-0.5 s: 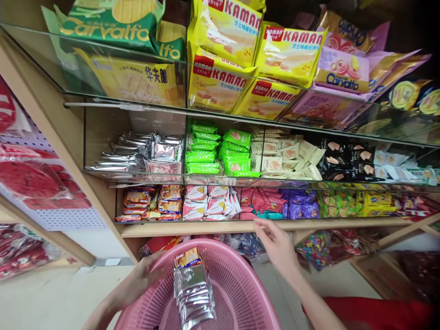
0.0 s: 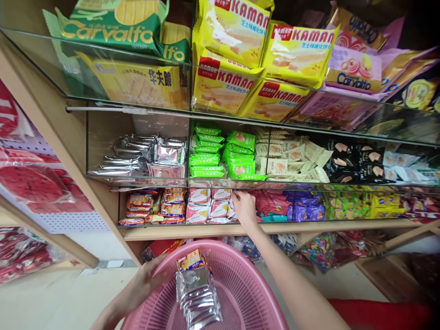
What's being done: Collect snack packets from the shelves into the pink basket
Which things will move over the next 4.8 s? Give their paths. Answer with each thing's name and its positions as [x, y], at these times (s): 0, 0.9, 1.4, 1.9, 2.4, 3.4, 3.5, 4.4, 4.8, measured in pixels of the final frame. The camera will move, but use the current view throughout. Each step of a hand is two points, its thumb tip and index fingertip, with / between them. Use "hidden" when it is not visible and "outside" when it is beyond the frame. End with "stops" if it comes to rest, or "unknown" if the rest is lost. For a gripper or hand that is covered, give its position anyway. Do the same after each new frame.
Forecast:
white and pink snack packet: hidden [235, 206] [235, 250] [226, 277] [224, 274] [223, 277] [224, 278] [225, 282] [225, 282]
right hand: [234, 193]/[228, 195] [237, 196]/[237, 199] [247, 246]/[250, 256] [238, 274]/[236, 278] [235, 270]/[233, 275] [236, 273]/[230, 276] [235, 274]/[230, 278] [215, 196]/[213, 196] [209, 192]/[207, 195]

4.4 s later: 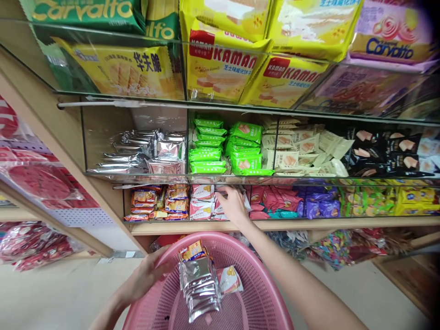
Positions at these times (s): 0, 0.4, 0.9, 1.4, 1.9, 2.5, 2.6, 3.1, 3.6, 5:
white and pink snack packet: hidden hidden hidden [229, 199] [234, 272] [227, 273] stops
right hand: [218, 192]/[216, 191] [213, 188]/[211, 191] [216, 185]/[213, 190] [240, 197]/[239, 201] [245, 266]/[245, 277] [238, 263]/[235, 271] [238, 262]/[235, 268] [231, 209]/[228, 211] [211, 188]/[211, 192] [237, 205]/[236, 211]

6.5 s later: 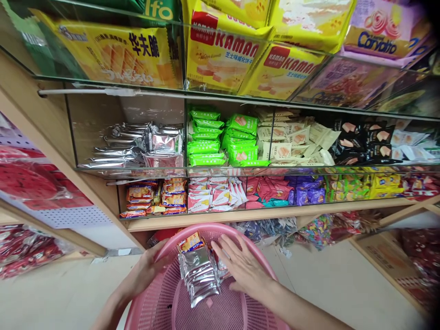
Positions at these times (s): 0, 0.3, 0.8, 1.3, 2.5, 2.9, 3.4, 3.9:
right hand: [229, 287]/[213, 245] [231, 272]/[209, 243] [234, 279]/[212, 244] [233, 279]/[211, 242] [230, 182]/[226, 185] [229, 182]/[225, 184] [226, 182]/[224, 184] [228, 178]/[226, 184]

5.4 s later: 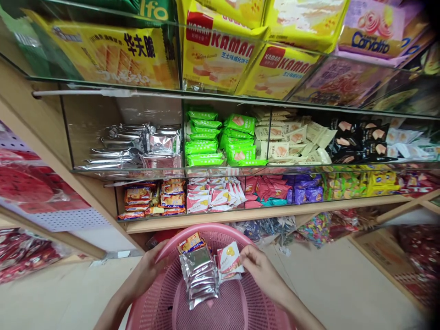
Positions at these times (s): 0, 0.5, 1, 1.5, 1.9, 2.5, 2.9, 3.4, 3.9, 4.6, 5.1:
pink plastic basket: [210, 286] [210, 286] [210, 286] [209, 284] [209, 281] [209, 272] [209, 271] [209, 274] [210, 281] [209, 284] [210, 286]
white and pink snack packet: hidden hidden hidden hidden hidden hidden hidden hidden [234, 213] [227, 254] [226, 255]
right hand: [240, 255]/[244, 263] [241, 256]/[243, 263] [208, 295]/[206, 298] [188, 292]/[186, 288] [215, 183]/[211, 182] [208, 178]/[205, 179] [210, 175]/[206, 175] [223, 177]/[222, 182] [247, 215]/[248, 222] [240, 253]/[243, 262] [239, 263]/[231, 244]

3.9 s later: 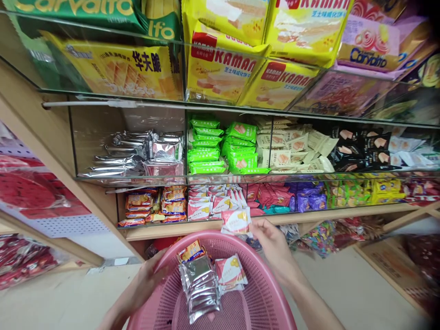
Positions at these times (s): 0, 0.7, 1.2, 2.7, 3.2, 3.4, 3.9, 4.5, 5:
pink plastic basket: [211, 293] [210, 297] [211, 299] [212, 286] [213, 284] [213, 284] [213, 288] [212, 291] [212, 298]
white and pink snack packet: [236, 222] [229, 264] [228, 266] stops
white and pink snack packet: hidden hidden hidden hidden hidden hidden hidden [231, 192] [235, 254]
right hand: [250, 224]/[251, 231] [242, 264]/[245, 273] [241, 274]/[233, 254] [223, 186]/[220, 188] unknown

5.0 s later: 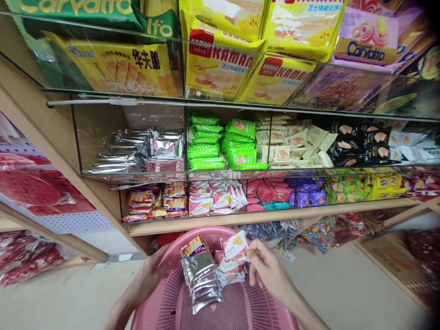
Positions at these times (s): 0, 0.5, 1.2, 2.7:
white and pink snack packet: [235, 247] [226, 255] [226, 257] [223, 249]
right hand: [246, 247]/[250, 258] [236, 254]/[240, 264] [231, 279]/[223, 242] [218, 263]/[217, 239]

